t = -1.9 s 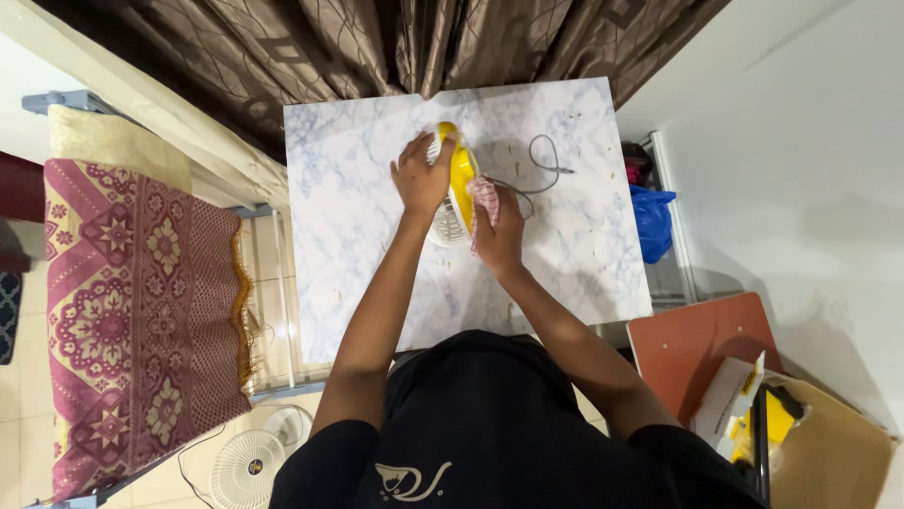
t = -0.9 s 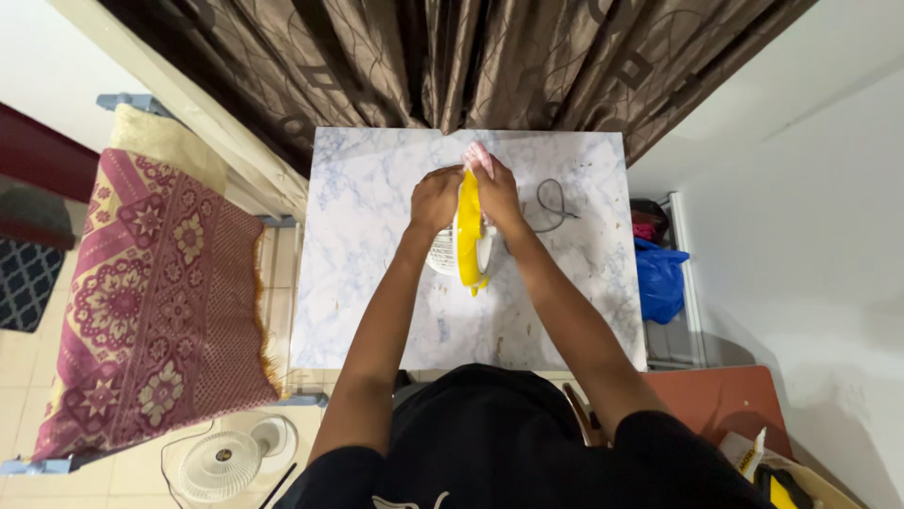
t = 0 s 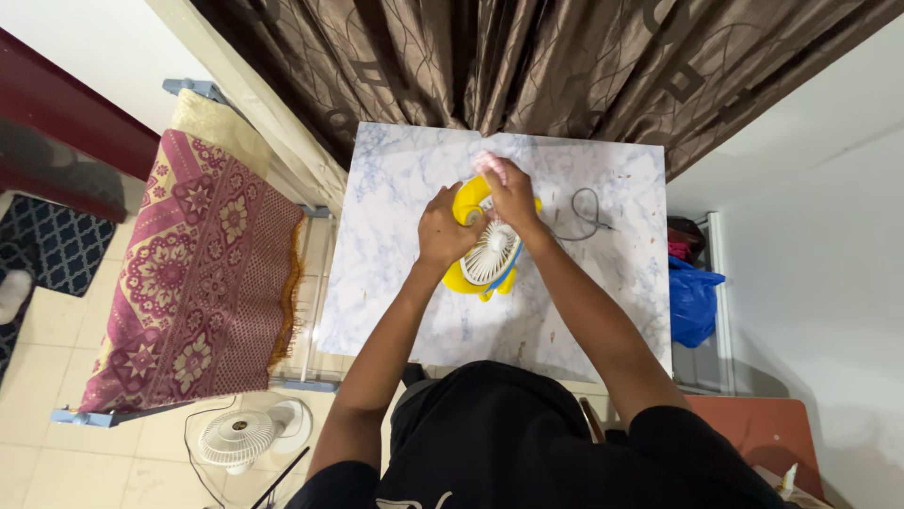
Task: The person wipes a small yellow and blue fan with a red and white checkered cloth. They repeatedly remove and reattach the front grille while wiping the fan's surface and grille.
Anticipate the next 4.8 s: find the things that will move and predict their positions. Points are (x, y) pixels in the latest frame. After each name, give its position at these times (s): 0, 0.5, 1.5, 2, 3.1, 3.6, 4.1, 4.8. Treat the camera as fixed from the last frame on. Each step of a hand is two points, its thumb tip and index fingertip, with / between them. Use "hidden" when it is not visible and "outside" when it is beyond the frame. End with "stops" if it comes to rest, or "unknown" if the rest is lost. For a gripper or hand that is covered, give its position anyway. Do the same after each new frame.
small yellow and blue fan: (482, 242) (495, 236) (469, 233) (464, 231) (465, 240) (472, 236) (476, 237) (472, 228)
red and white checkered cloth: (490, 167) (524, 167) (489, 244) (489, 219) (465, 184) (513, 204) (496, 265) (503, 228)
left hand: (485, 214)/(458, 183) (474, 221)/(450, 195) (433, 232)/(420, 226) (437, 222)/(408, 209) (438, 211)/(423, 198) (442, 203)/(428, 195) (444, 203)/(430, 197) (435, 201)/(420, 197)
right hand: (487, 171)/(483, 160) (518, 171)/(522, 153) (482, 254)/(489, 231) (480, 228)/(496, 205) (462, 197)/(469, 171) (513, 217)/(510, 195) (493, 281)/(493, 253) (497, 236)/(500, 215)

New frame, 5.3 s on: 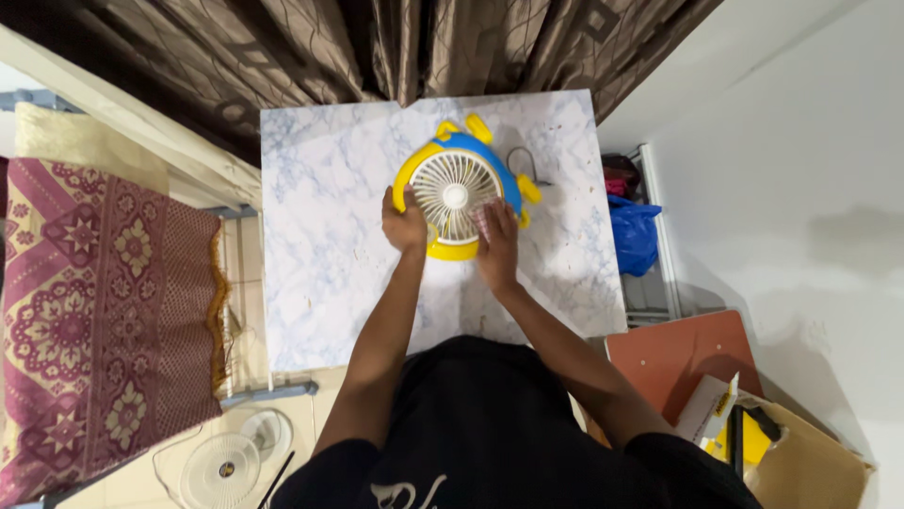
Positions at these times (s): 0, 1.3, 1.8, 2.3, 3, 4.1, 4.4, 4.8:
small yellow and blue fan: (456, 195) (471, 186) (478, 205) (467, 205) stops
red and white checkered cloth: (486, 219) (504, 196) (489, 246) (496, 259) (538, 190) (518, 193) stops
left hand: (407, 187)/(387, 189) (446, 196)/(403, 179) (452, 201)/(420, 172) (450, 186)/(427, 157) (444, 202)/(421, 170) (462, 241)/(446, 176) stops
right hand: (482, 229)/(482, 206) (506, 204)/(523, 186) (485, 254)/(502, 236) (496, 241)/(506, 235) (527, 193)/(546, 172) (463, 218)/(468, 202) (463, 223)/(469, 198) (467, 214)/(484, 181)

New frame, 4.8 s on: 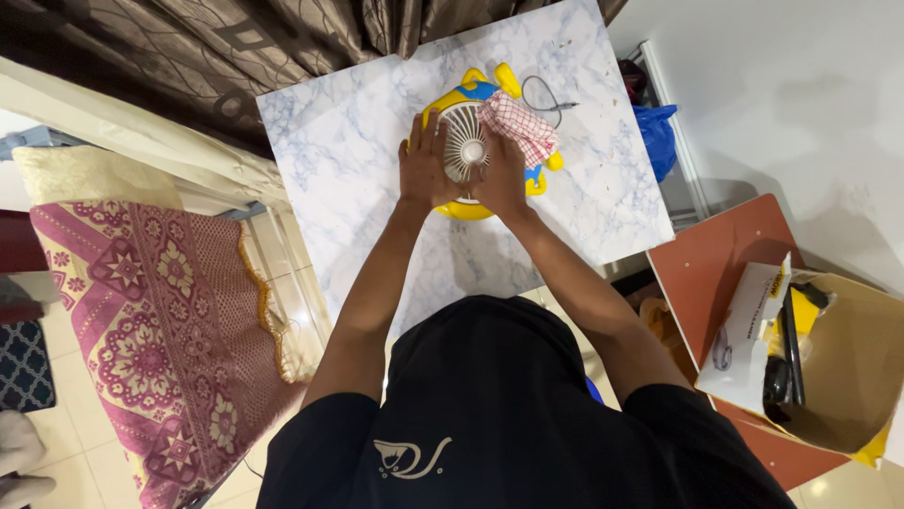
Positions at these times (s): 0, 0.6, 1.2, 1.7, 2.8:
right hand: (473, 162)/(483, 123) (470, 157)/(486, 119) (467, 157)/(478, 143) (467, 157)/(475, 137) (475, 165)/(474, 136)

